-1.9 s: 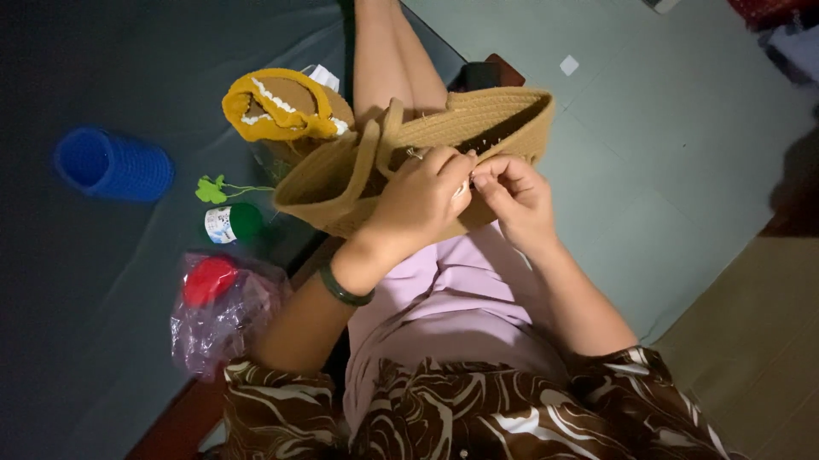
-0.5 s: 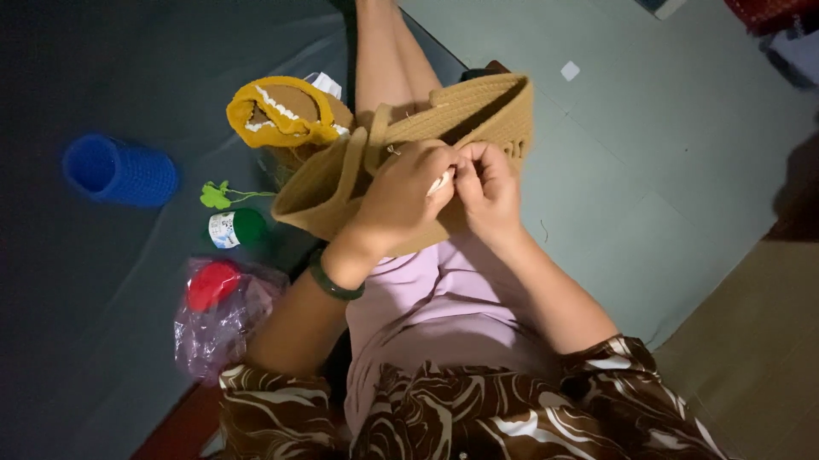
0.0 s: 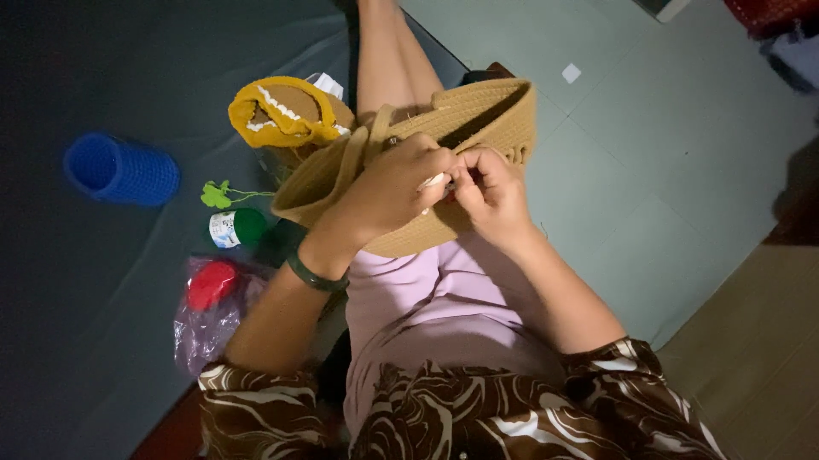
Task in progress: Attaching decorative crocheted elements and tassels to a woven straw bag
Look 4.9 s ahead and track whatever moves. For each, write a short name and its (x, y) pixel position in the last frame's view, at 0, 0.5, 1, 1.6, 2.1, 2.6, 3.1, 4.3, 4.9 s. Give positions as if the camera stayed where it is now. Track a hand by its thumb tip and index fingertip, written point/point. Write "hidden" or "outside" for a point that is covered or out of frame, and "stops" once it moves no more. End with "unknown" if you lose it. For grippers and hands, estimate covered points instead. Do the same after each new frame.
cream lace ribbon: (433, 183) (430, 184) (424, 186) (424, 189) (433, 194) (436, 188) (437, 187) (430, 178) (434, 153)
left hand: (442, 179)/(448, 170) (440, 188)/(448, 182) (434, 186)/(444, 189) (438, 201)/(446, 193) (435, 190)/(434, 169) (440, 188)/(435, 168) (436, 168)/(444, 158) (433, 184)/(442, 154) (437, 154)/(442, 124)
right hand: (455, 170)/(454, 174) (457, 177)/(454, 183) (452, 187)/(450, 186) (456, 186)/(454, 189) (459, 182)/(458, 186) (456, 182)/(458, 185) (456, 184)/(458, 185) (450, 178)/(455, 181) (456, 138)/(464, 143)

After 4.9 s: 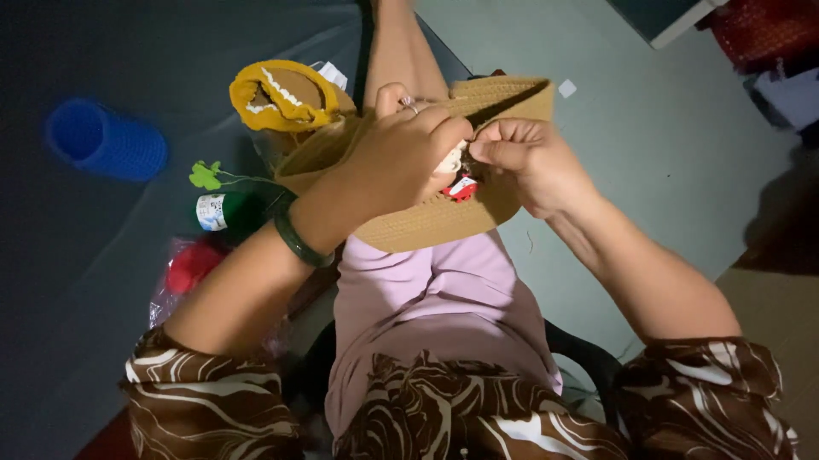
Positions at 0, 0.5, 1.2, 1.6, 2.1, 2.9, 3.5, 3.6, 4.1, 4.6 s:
tan woven bag: (420, 169) (416, 169) (421, 174) (430, 173) (430, 178) (427, 225) (429, 251) stops
cream lace ribbon: (450, 160) (434, 177) (415, 180) (430, 174) (425, 138) (394, 168) (393, 196) (393, 198) (395, 200) (386, 198)
red and white charm keychain: (462, 189) (453, 184) (433, 199) (429, 192) (425, 198) (438, 219) (422, 215) stops
left hand: (452, 161)/(462, 132) (450, 139)/(434, 143) (453, 143)/(440, 135) (414, 162)/(434, 133) (433, 162)/(433, 125) (424, 167)/(418, 152) (419, 188)/(412, 174) (417, 189)/(411, 173) (419, 194)/(410, 178) (403, 197)/(400, 178)
right hand: (472, 147)/(480, 153) (450, 164)/(452, 165) (438, 165)/(442, 160) (440, 165)/(445, 160) (434, 156)/(440, 150) (429, 170)/(436, 165) (419, 189)/(425, 190) (416, 191)/(423, 193) stops

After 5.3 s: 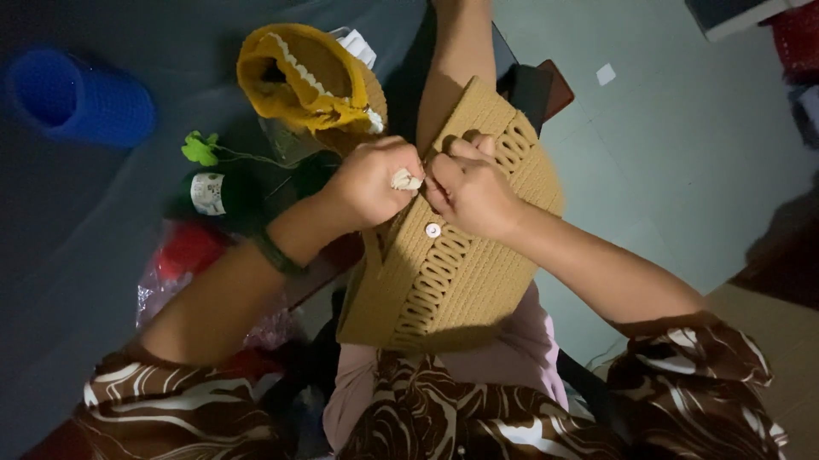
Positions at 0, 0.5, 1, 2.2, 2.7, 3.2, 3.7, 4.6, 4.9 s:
tan woven bag: (448, 240) (445, 243) (448, 251) (442, 239) (435, 235) (432, 227) (416, 230) stops
cream lace ribbon: (406, 181) (366, 169) (422, 194) (392, 182) (384, 189) (376, 196) (389, 191) (422, 172) (416, 175)
red and white charm keychain: (451, 214) (446, 213) (460, 216) (433, 195) stops
left hand: (412, 188)/(416, 179) (438, 177)/(426, 182) (427, 187)/(429, 181) (411, 170)/(420, 155) (405, 132)/(411, 149) (389, 178)/(398, 152) (395, 158)/(394, 153) (402, 187)/(417, 158) (393, 188)/(414, 170)
right hand: (424, 173)/(437, 180) (436, 178)/(441, 175) (442, 175)/(442, 175) (524, 124)/(539, 127) (504, 170)/(525, 182) (508, 170)/(509, 185) (502, 174)/(508, 192) (436, 183)/(440, 184) (433, 178)/(431, 174)

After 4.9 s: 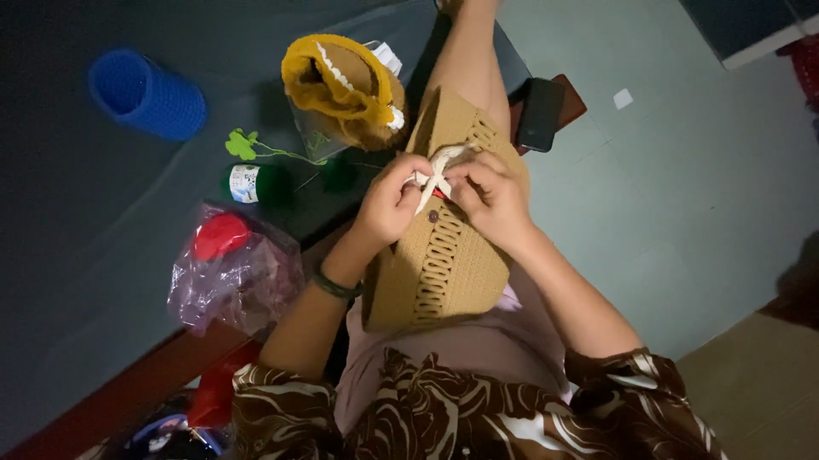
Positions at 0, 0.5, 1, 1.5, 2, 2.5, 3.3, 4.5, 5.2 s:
cream lace ribbon: (435, 178) (431, 196) (442, 207) (452, 197) (468, 193) (476, 183) (451, 178) (451, 205) (445, 187)
left hand: (412, 189)/(434, 172) (422, 201)/(431, 189) (426, 220)/(436, 211) (439, 211)/(455, 205) (448, 217)/(460, 209) (451, 213)/(456, 207) (402, 129)/(424, 133) (439, 205)/(442, 181) (436, 196)/(438, 181)
right hand: (452, 181)/(450, 177) (442, 199)/(443, 191) (456, 214)/(453, 207) (466, 202)/(462, 201) (473, 212)/(480, 205) (494, 170)/(489, 178) (486, 186)/(505, 172) (461, 211)/(470, 209) (449, 188)/(450, 182)

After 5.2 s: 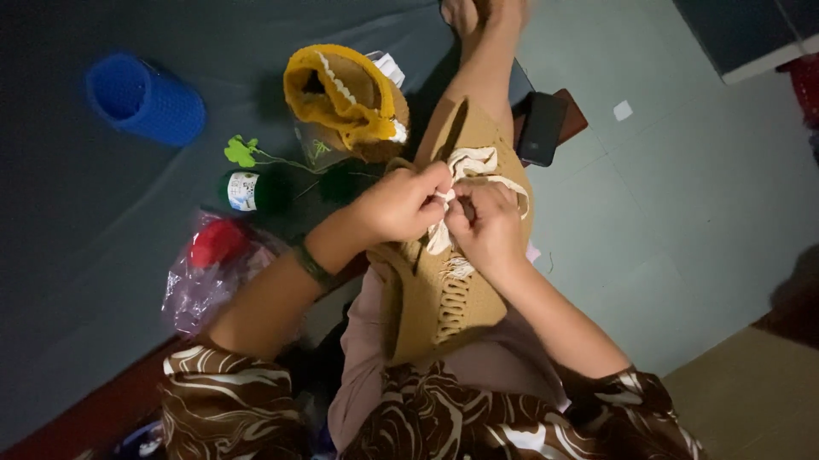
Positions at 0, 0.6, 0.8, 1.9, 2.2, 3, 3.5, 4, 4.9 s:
cream lace ribbon: (450, 198) (447, 203) (445, 203) (465, 198) (464, 204) (464, 208) (470, 205) (473, 210) (468, 191)
left hand: (441, 207)/(443, 192) (430, 213)/(438, 195) (423, 213)/(435, 197) (430, 202)/(441, 198) (444, 201)/(458, 198) (445, 206)/(456, 199) (449, 211)/(455, 197) (456, 215)/(463, 197) (431, 199)/(435, 185)
right hand: (454, 200)/(455, 193) (453, 203)/(458, 189) (454, 211)/(456, 190) (466, 204)/(469, 197) (465, 213)/(471, 204) (467, 207)/(471, 202) (490, 196)/(490, 195) (478, 200)/(482, 206) (568, 172)/(550, 170)

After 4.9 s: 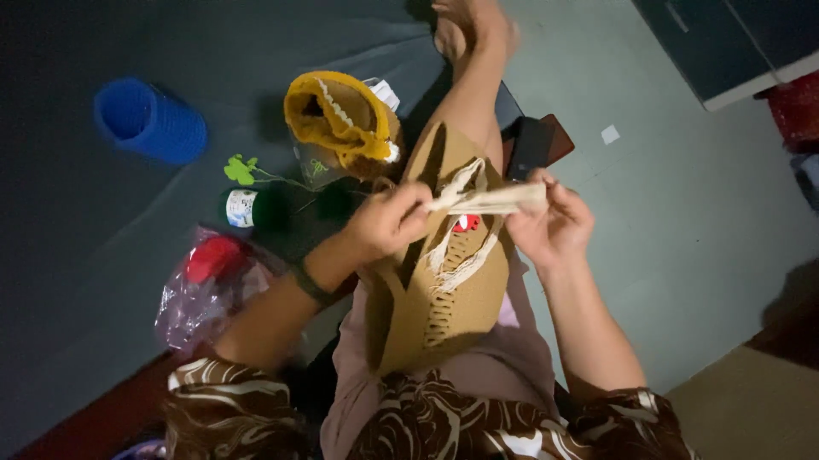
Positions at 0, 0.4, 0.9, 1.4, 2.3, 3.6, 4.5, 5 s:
tan woven bag: (440, 256) (440, 256) (440, 256) (440, 256) (440, 256) (437, 217) (421, 224) (476, 243)
cream lace ribbon: (461, 204) (441, 189) (180, 158) (155, 180) (211, 202) stops
red and white charm keychain: (466, 222) (466, 222) (466, 222) (466, 222) (466, 222) (466, 222) (518, 175) (550, 147)
left hand: (425, 213)/(429, 199) (411, 168)/(408, 162) (42, 151)/(98, 175) (89, 164)/(92, 150) (483, 243)/(495, 233) (395, 197)/(386, 192) (402, 185)/(435, 138) (473, 167)/(508, 113)
right hand: (555, 186)/(538, 185) (463, 292)/(444, 268) (515, 238)/(516, 238) (543, 202)/(536, 231) (510, 226)/(504, 246) (458, 242)/(454, 255) (436, 180)/(454, 182) (526, 155)/(535, 153)

